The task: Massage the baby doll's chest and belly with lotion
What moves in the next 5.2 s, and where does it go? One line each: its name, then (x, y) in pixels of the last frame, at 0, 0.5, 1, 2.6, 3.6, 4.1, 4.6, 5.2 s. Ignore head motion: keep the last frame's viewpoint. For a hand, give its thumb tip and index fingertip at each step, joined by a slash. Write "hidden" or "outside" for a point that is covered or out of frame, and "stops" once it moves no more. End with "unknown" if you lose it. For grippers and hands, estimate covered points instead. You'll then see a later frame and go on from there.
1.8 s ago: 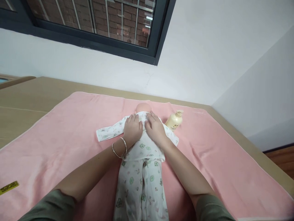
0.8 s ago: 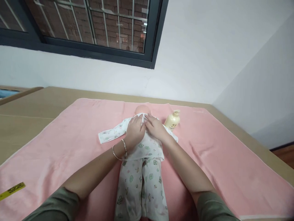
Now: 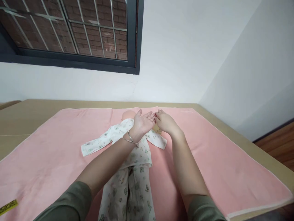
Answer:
left hand: (142, 109)/(152, 110) (129, 117)/(136, 116) (122, 122)/(131, 120) (111, 129)/(120, 121) unknown
right hand: (158, 117)/(154, 115) (156, 115)/(155, 118) (149, 115)/(150, 109) outside/(107, 148) outside/(100, 159) (104, 191)/(112, 156) (99, 195)/(102, 146) (127, 133)/(123, 126)

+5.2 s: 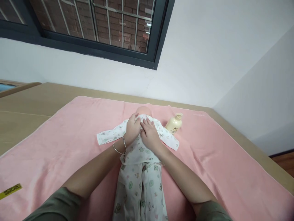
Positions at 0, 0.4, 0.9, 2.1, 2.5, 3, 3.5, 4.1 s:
left hand: (138, 117)/(140, 113) (137, 122)/(140, 116) (137, 122)/(140, 117) (141, 125)/(141, 119) (141, 125)/(139, 119) (140, 123)/(141, 118) (140, 124)/(140, 120) (141, 126)/(141, 121)
right hand: (142, 129)/(138, 121) (143, 125)/(145, 117) (145, 124)/(146, 118) (146, 125)/(148, 118) (146, 128)/(145, 122) (144, 129)/(145, 122) (149, 125)/(148, 120) (148, 123)/(147, 119)

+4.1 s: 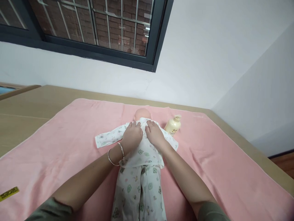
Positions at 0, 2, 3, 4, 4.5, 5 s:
right hand: (147, 125)/(146, 121) (147, 127)/(148, 121) (145, 129)/(147, 121) (144, 132)/(144, 126) (145, 126)/(146, 121) (144, 127)/(146, 125)

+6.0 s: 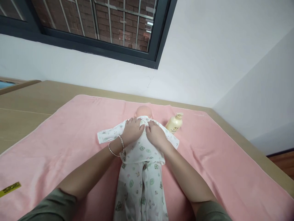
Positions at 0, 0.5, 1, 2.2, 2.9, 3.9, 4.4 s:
left hand: (143, 124)/(141, 122) (143, 124)/(141, 124) (145, 127)/(142, 124) (142, 122)/(142, 119) (141, 123)/(142, 119) (159, 110)/(170, 111) (152, 113)/(164, 114)
right hand: (147, 125)/(146, 124) (146, 126)/(147, 126) (147, 122)/(147, 123) (146, 124)/(144, 117) (145, 125)/(143, 118) (183, 117)/(179, 110) (180, 116)/(176, 114)

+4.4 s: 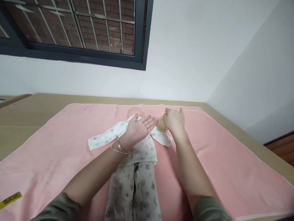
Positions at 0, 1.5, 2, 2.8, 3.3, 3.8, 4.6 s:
right hand: (168, 113)/(165, 112) (111, 167)/(116, 133) (116, 182)/(112, 144) (125, 134)/(121, 122) (135, 126)/(135, 119) (135, 127)/(135, 120) (137, 124)/(137, 121)

